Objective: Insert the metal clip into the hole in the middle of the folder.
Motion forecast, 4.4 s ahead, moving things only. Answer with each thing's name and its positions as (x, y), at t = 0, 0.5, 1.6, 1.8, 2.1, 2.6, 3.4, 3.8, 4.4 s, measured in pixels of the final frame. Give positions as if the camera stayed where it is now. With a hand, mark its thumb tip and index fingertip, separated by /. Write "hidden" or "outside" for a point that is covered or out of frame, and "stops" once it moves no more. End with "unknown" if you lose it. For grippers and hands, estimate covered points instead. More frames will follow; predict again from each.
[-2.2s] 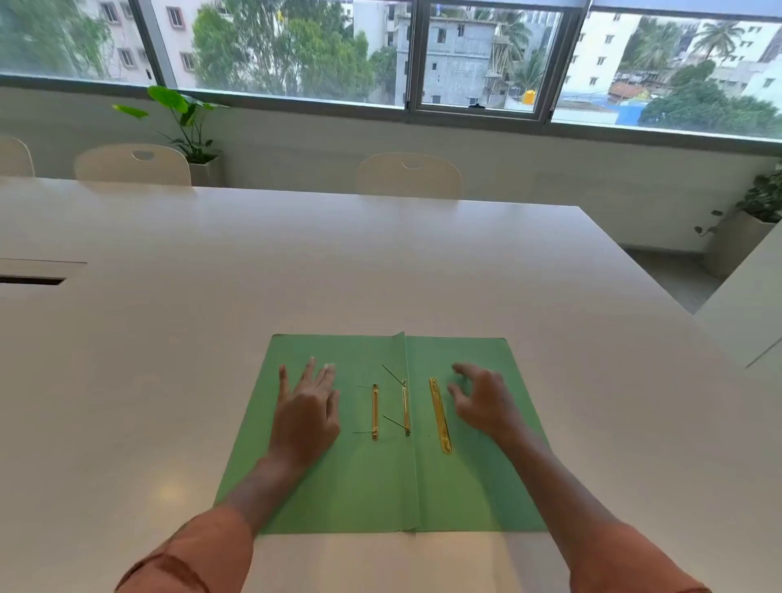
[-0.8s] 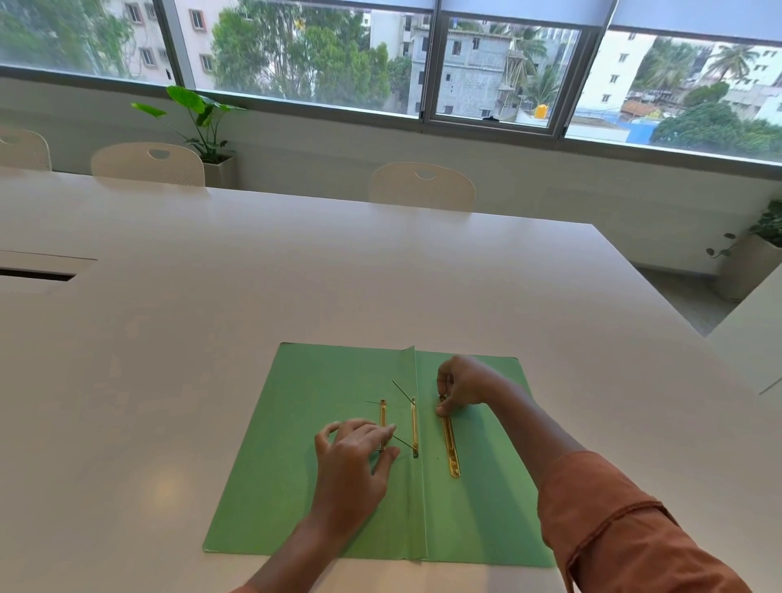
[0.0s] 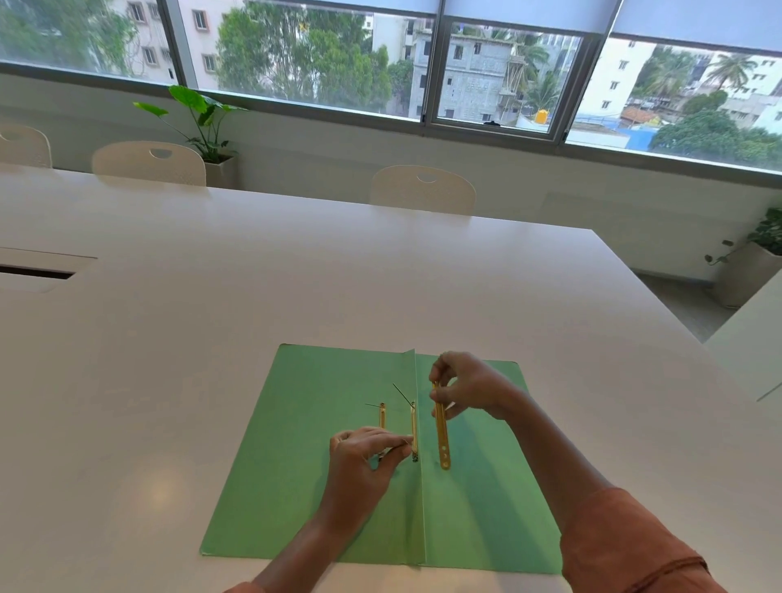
gold metal clip bar: (441, 427) (408, 418) (407, 420) (408, 420) (406, 421) (407, 427) (408, 424) (408, 428) (414, 435)
left hand: (413, 445)/(412, 433) (417, 450)/(418, 441) (415, 444)/(416, 437) (414, 444)/(415, 437) (413, 449)/(414, 441) (397, 399)/(396, 376) (410, 398)/(422, 393) (410, 400)/(419, 396) (408, 455)/(407, 416)
right hand: (438, 397)/(438, 383) (398, 388)/(401, 364) (400, 389)/(404, 363) (401, 390)/(405, 363) (400, 392)/(405, 365) (396, 397)/(416, 375) (404, 403)/(423, 383) (403, 406)/(422, 387) (408, 417)/(424, 402)

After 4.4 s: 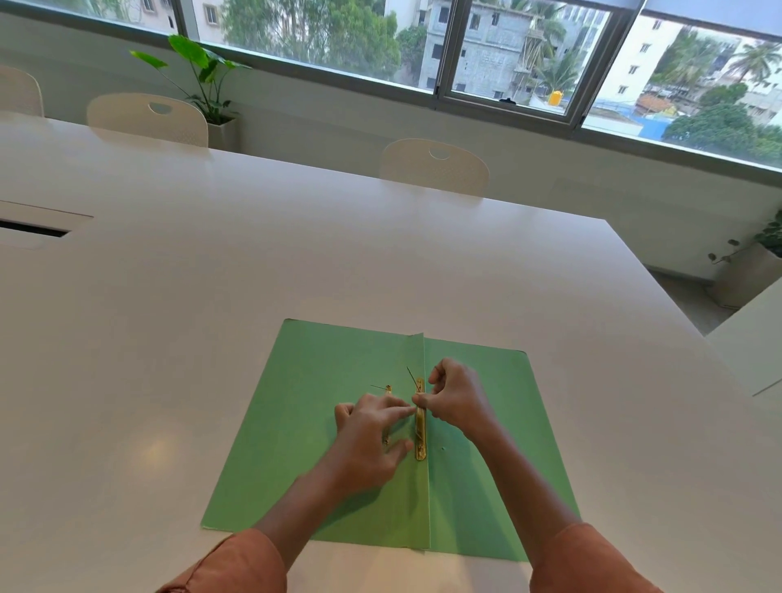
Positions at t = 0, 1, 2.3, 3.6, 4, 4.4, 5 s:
left hand: (414, 439)/(414, 400) (429, 443)/(428, 418) (428, 443)/(428, 406) (427, 442)/(428, 406) (422, 432)/(430, 407) (398, 421)/(428, 410) (425, 431)/(429, 410)
right hand: (414, 401)/(432, 387) (417, 385)/(418, 379) (436, 380)/(430, 384) (425, 385)/(430, 380) (441, 371)/(444, 370) (423, 441)/(426, 438) (437, 468)/(426, 475)

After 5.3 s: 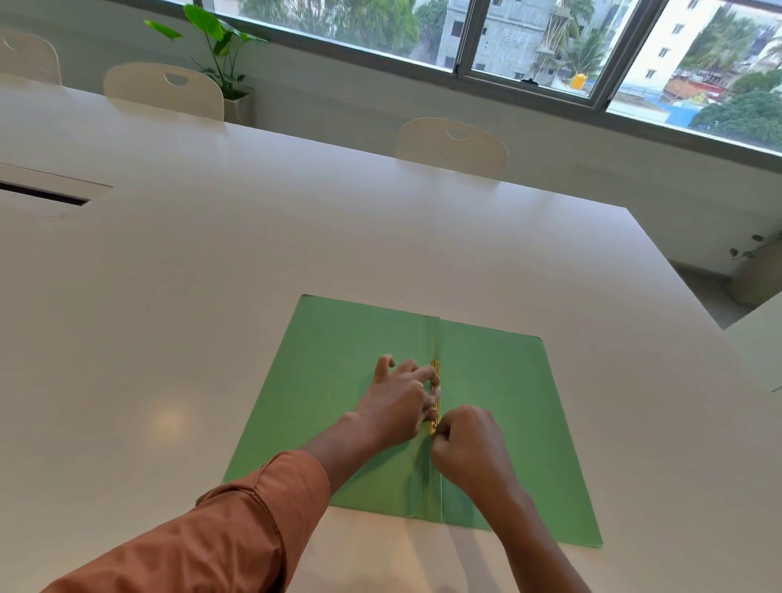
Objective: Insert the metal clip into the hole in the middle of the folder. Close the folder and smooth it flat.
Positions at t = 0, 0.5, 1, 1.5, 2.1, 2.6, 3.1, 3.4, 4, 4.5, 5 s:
green paper folder: (418, 410) (418, 410) (418, 410) (418, 410) (418, 410) (418, 410) (418, 410) (418, 410) (418, 403) (502, 399) (496, 424)
left hand: (435, 405)/(441, 390) (434, 406)/(438, 392) (435, 407)/(439, 392) (431, 398)/(436, 400) (436, 407)/(437, 393) (433, 405)/(437, 387) (311, 304)/(287, 293) (317, 303)/(305, 305) (330, 232)/(339, 255) (501, 368)/(486, 347) (440, 393)/(409, 373)
right hand: (448, 441)/(448, 459) (445, 443)/(437, 450) (445, 443)/(438, 458) (428, 430)/(424, 434) (437, 449)/(431, 439) (426, 457)/(435, 439) (445, 469)/(451, 451) (449, 466)/(453, 454) (474, 452)/(464, 450) (662, 357)/(570, 357) (555, 458)/(575, 423)

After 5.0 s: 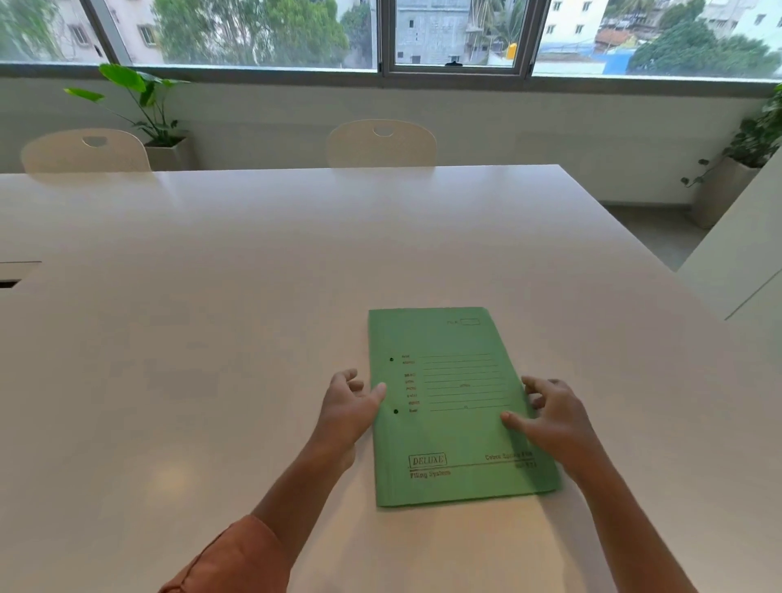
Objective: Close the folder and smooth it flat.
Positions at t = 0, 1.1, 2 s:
green paper folder: (452, 401) (340, 312) (241, 302)
left hand: (381, 385)/(353, 373) (283, 330)/(274, 300) (198, 315)/(195, 296)
right hand: (503, 419)/(520, 381) (394, 350)/(402, 319) (290, 335)/(286, 317)

